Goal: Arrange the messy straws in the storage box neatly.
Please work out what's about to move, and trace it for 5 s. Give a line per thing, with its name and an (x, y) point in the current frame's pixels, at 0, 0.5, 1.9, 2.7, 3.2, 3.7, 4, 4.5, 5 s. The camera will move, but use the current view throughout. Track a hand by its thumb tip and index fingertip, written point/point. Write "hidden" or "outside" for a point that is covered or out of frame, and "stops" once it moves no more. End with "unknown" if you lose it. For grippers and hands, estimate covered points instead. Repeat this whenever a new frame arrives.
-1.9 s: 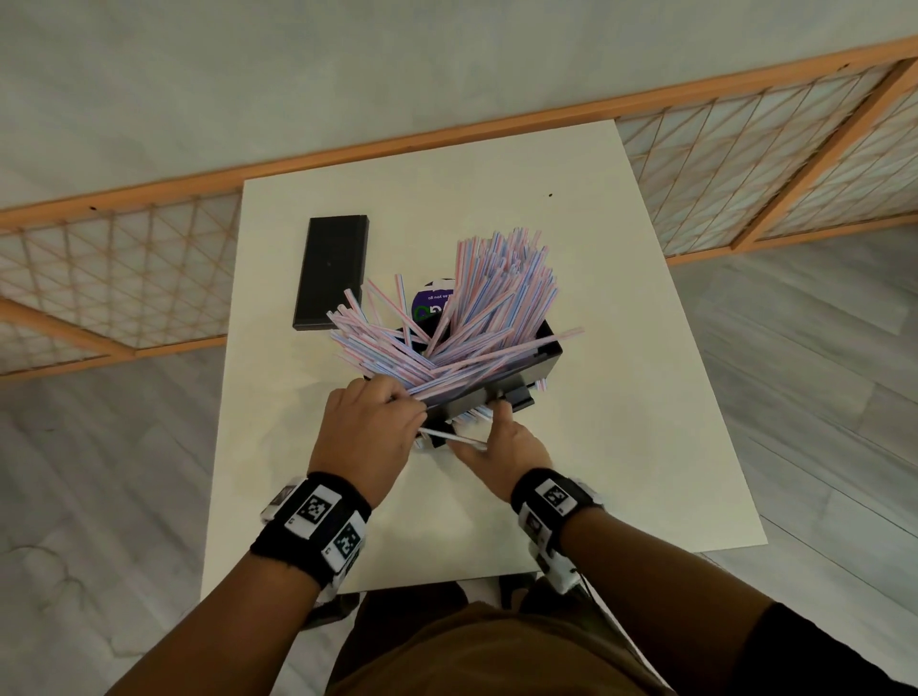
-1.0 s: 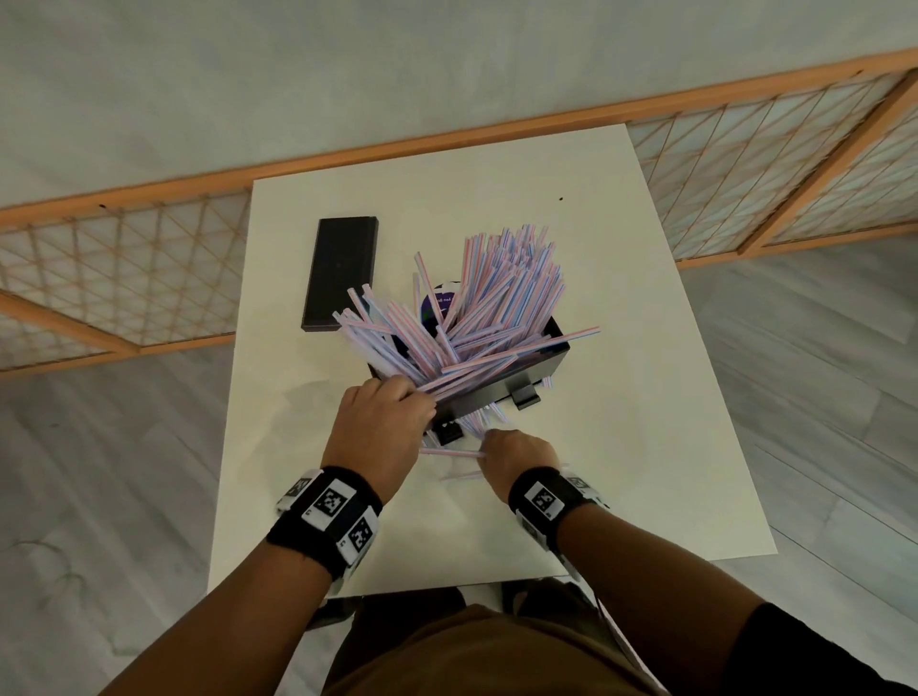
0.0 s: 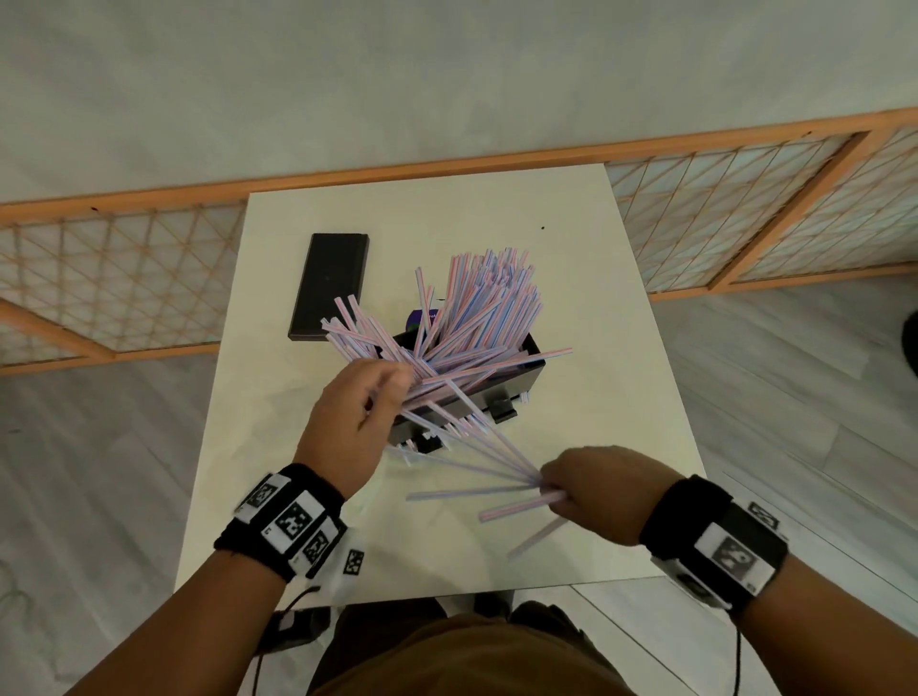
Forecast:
pink and blue striped straws: (452, 352) (401, 337) (413, 354) (436, 359) (448, 356) (437, 356) (436, 352) (412, 356) (417, 347)
left hand: (398, 377)/(410, 375) (280, 245)/(310, 241) (320, 323)/(360, 348) (389, 379)/(384, 363) (375, 394)/(380, 375) (402, 413)/(400, 374) (419, 418)/(414, 392) (403, 438)/(426, 410) (410, 415)/(411, 409)
right hand: (551, 495)/(556, 497) (442, 333)/(457, 341) (431, 373)/(447, 331) (466, 375)/(457, 344) (549, 359)/(530, 348) (478, 359)/(469, 343) (457, 377)/(461, 384) (422, 316)/(428, 336) (408, 367)/(420, 363)

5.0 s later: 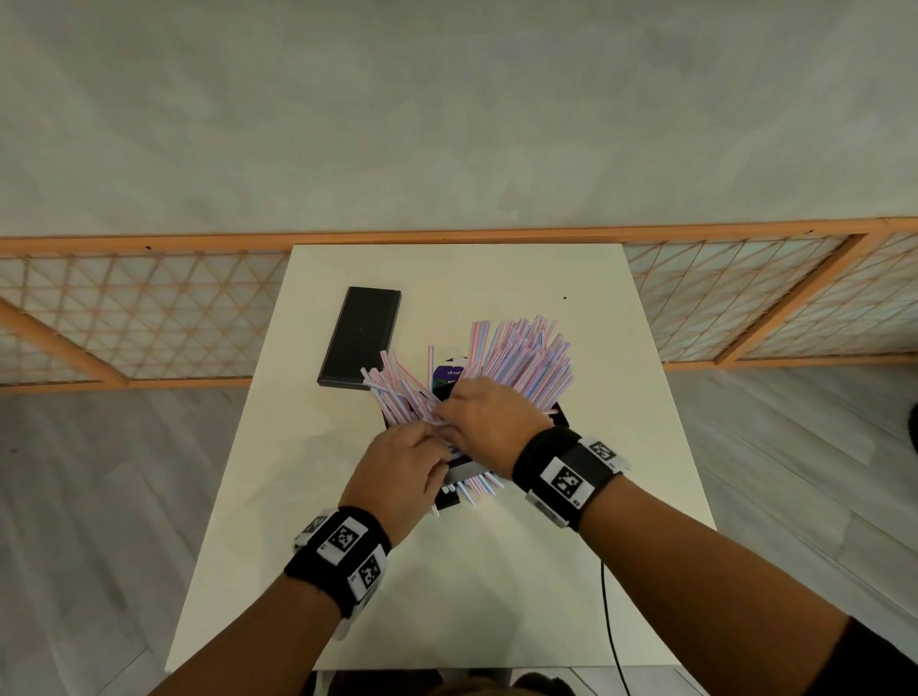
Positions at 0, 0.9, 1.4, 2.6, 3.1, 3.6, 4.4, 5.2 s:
pink and blue striped straws: (452, 405) (460, 416) (465, 420) (443, 411) (464, 411) (479, 419) (462, 435) (454, 444)
left hand: (440, 471)/(441, 465) (436, 473)/(430, 477) (450, 484)/(439, 483) (442, 449)/(433, 435) (431, 481)/(433, 479) (429, 502)/(411, 457) (364, 436)/(361, 416) (421, 503)/(400, 451)
right hand: (442, 424)/(452, 421) (443, 496)/(458, 438) (445, 510)/(446, 449) (430, 398)/(447, 398) (410, 419)/(410, 412) (387, 450)/(372, 438) (431, 456)/(429, 426) (481, 477)/(474, 448)

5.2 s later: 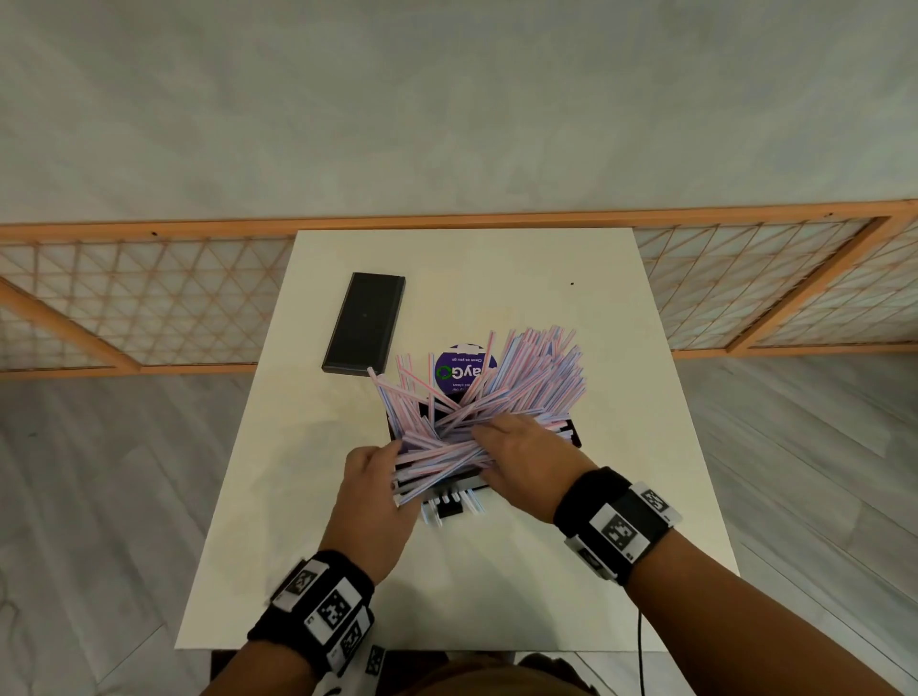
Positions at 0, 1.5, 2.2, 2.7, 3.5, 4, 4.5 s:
pink and blue striped straws: (456, 431) (487, 419) (490, 412) (491, 413) (505, 406) (505, 405) (494, 400)
left hand: (423, 489)/(402, 437) (495, 477)/(475, 419) (489, 478)/(468, 410) (489, 473)/(470, 412) (504, 454)/(507, 438) (496, 463)/(490, 427) (449, 455)/(440, 416)
right hand: (483, 465)/(477, 435) (519, 468)/(510, 447) (489, 482)/(475, 443) (492, 470)/(475, 423) (546, 407)/(558, 405) (537, 371)/(548, 377) (428, 437)/(429, 418)

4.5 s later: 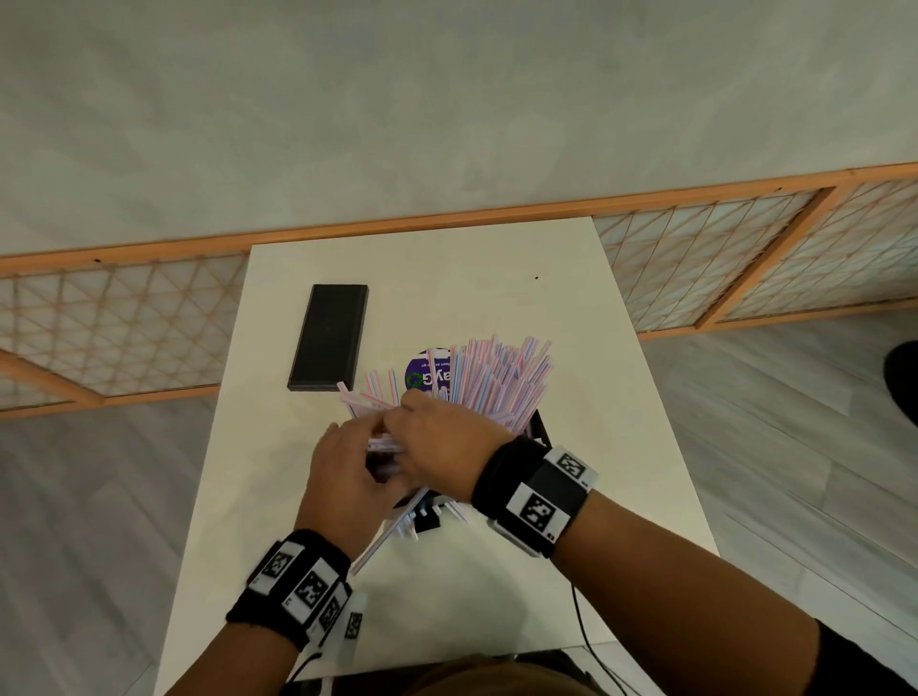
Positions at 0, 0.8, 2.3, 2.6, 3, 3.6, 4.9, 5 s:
pink and blue striped straws: (459, 409) (442, 427) (443, 433) (457, 427) (454, 428) (419, 446) (411, 443) (405, 439)
left hand: (417, 470)/(405, 432) (409, 532)/(395, 513) (434, 477)/(435, 462) (436, 474)/(434, 458) (381, 450)/(391, 435) (355, 423)/(331, 406) (400, 393)/(400, 406) (395, 378)/(396, 390)
right hand: (395, 454)/(394, 434) (455, 457)/(430, 447) (470, 430)/(462, 428) (547, 406)/(521, 396) (515, 405)/(498, 402) (420, 444)/(424, 435) (407, 385)/(413, 382) (414, 390)/(414, 379)

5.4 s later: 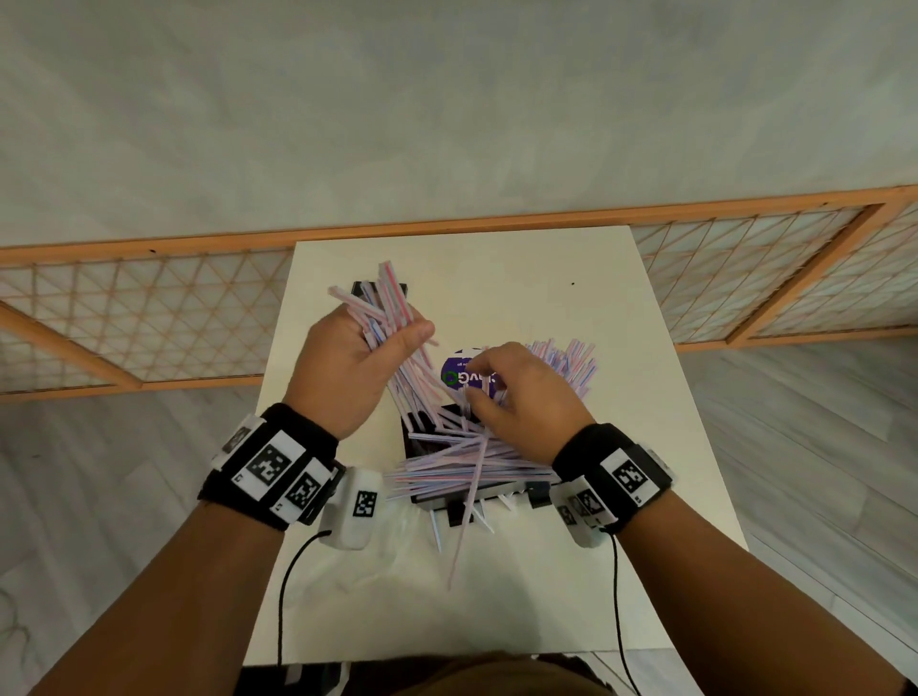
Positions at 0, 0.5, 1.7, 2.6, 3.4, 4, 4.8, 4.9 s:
pink and blue striped straws: (438, 416) (434, 393) (470, 446) (491, 438) (458, 448) (479, 437) stops
left hand: (420, 321)/(427, 332) (396, 331)/(406, 344) (422, 414)/(409, 411) (436, 565)/(438, 564) (385, 446)/(382, 433) (355, 403)/(351, 402) (485, 478)/(435, 380) (485, 487)/(451, 389)
right hand: (474, 389)/(472, 371) (436, 419)/(440, 344) (486, 471)/(484, 456) (506, 628)/(500, 612) (492, 443)/(463, 428) (553, 401)/(564, 381) (482, 474)/(482, 404) (482, 484)/(474, 411)

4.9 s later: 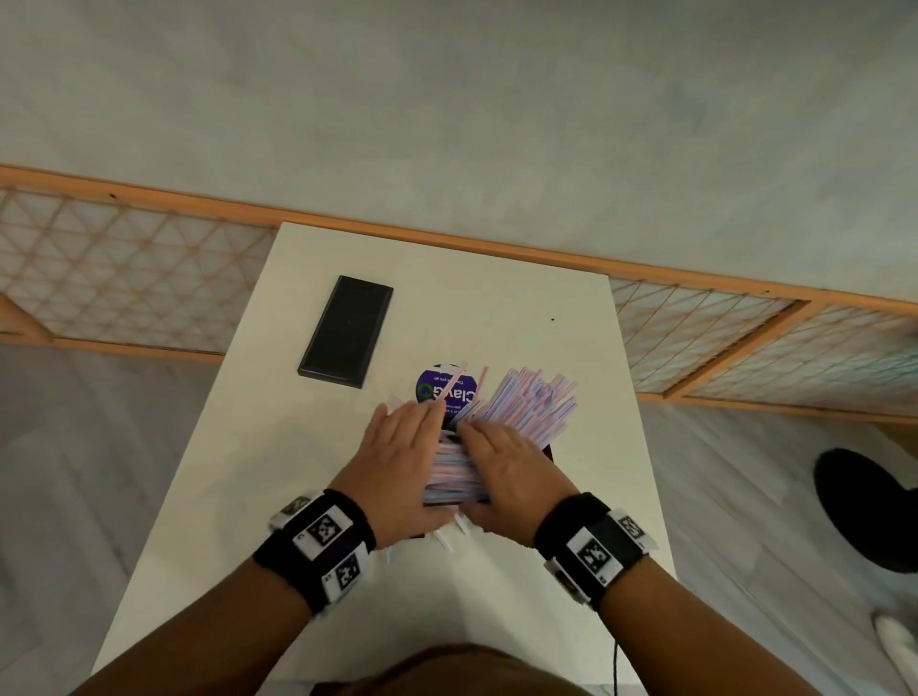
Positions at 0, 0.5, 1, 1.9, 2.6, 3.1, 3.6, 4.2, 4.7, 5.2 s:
pink and blue striped straws: (459, 456) (461, 460) (453, 455) (447, 453) (446, 453) (449, 448) (440, 438) (426, 426) (425, 412) (427, 441)
left hand: (465, 508)/(444, 403) (451, 511)/(440, 463) (455, 502)/(446, 457) (430, 435)/(420, 417) (401, 419)/(394, 406) (434, 440)/(427, 416) (423, 407)/(417, 407) (399, 355)/(391, 378) (380, 340)/(386, 358) (397, 400)/(387, 403)
right hand: (460, 504)/(460, 429) (447, 523)/(448, 477) (440, 519)/(445, 468) (439, 515)/(440, 463) (438, 513)/(440, 443) (436, 513)/(436, 430) (432, 501)/(444, 434) (463, 458)/(464, 445) (443, 441)/(472, 365) (451, 451)/(439, 428)

